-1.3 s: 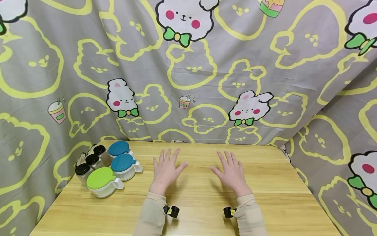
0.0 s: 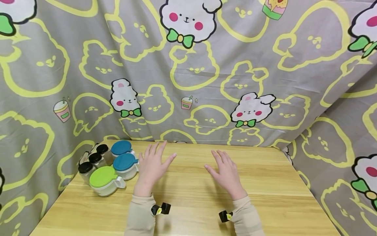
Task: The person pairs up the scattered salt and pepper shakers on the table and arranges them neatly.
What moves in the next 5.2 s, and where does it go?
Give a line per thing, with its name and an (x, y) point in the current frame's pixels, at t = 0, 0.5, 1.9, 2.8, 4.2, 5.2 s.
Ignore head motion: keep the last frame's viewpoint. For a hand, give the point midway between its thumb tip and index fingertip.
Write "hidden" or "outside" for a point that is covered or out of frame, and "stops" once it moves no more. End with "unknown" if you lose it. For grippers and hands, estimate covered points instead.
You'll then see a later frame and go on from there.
left hand: (171, 148) (158, 146) (128, 149) (106, 153) (86, 161) (84, 165)
right hand: (210, 159) (204, 161) (181, 173) (170, 183) (150, 192) (132, 189)

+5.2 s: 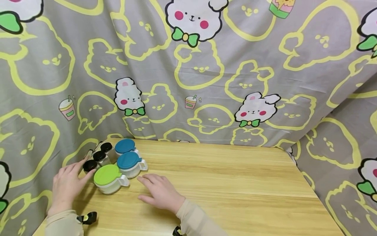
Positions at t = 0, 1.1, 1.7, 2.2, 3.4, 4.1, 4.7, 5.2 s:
right hand: (136, 188) (125, 185) (120, 184) (114, 182) (111, 180) (111, 182) (116, 183) (112, 182)

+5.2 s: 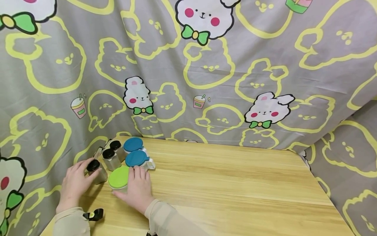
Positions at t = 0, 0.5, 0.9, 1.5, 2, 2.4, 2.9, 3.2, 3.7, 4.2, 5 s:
glass shaker with black cap: (97, 172) (97, 172) (97, 171) (97, 172) (97, 172) (98, 172) (98, 172) (98, 173) (99, 173) (102, 173) (110, 176)
seasoning pot with green lid: (120, 180) (120, 180) (120, 180) (122, 180) (126, 182) (131, 182) (137, 181) (142, 180) (149, 179) (154, 178) (164, 178)
left hand: (95, 164) (95, 164) (95, 164) (95, 164) (95, 165) (96, 166) (96, 165) (94, 169) (95, 170) (97, 171) (106, 173)
right hand: (120, 180) (121, 180) (120, 179) (122, 180) (127, 182) (131, 181) (138, 180) (143, 178) (151, 177) (156, 177) (165, 176)

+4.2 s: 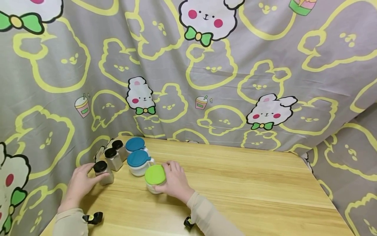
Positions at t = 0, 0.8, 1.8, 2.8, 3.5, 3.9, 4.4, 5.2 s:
glass shaker with black cap: (104, 172) (112, 175) (119, 177) (131, 178) (138, 179) (144, 179) (149, 178) (160, 177)
seasoning pot with green lid: (156, 178) (166, 178) (177, 178) (186, 178) (192, 178) (194, 178) (197, 178) (201, 178)
left hand: (99, 170) (108, 172) (116, 174) (129, 176) (137, 177) (144, 177) (149, 177) (159, 176)
right hand: (157, 177) (167, 176) (178, 176) (188, 176) (194, 176) (196, 177) (200, 176) (204, 176)

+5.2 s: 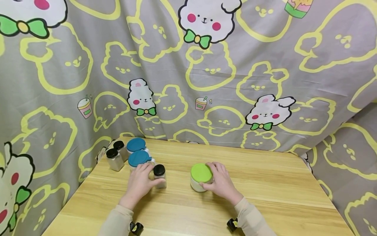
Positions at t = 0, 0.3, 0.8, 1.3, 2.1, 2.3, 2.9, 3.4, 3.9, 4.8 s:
glass shaker with black cap: (160, 176) (163, 175) (168, 174) (172, 173) (180, 172) (183, 171) (191, 170) (197, 170) (204, 170) (217, 171)
seasoning pot with green lid: (201, 177) (203, 177) (207, 176) (211, 176) (217, 175) (219, 175) (225, 176) (230, 177) (234, 176) (242, 175)
left hand: (160, 175) (163, 174) (167, 174) (172, 172) (180, 170) (183, 170) (191, 169) (198, 169) (205, 169) (218, 169)
right hand: (204, 176) (206, 175) (210, 174) (214, 174) (220, 173) (221, 173) (228, 174) (234, 174) (238, 174) (246, 173)

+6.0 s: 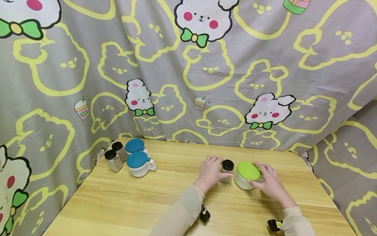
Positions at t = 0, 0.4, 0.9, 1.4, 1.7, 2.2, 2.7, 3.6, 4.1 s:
glass shaker with black cap: (227, 170) (230, 170) (235, 171) (237, 172) (239, 172) (244, 172) (250, 171) (259, 170) (264, 171)
seasoning pot with green lid: (247, 175) (250, 175) (252, 175) (255, 175) (257, 175) (261, 175) (267, 174) (276, 173) (281, 173)
left hand: (229, 169) (233, 170) (238, 170) (241, 171) (243, 171) (248, 171) (253, 171) (263, 169) (268, 170)
right hand: (252, 173) (254, 173) (256, 173) (259, 173) (261, 174) (266, 174) (271, 174) (281, 172) (287, 172)

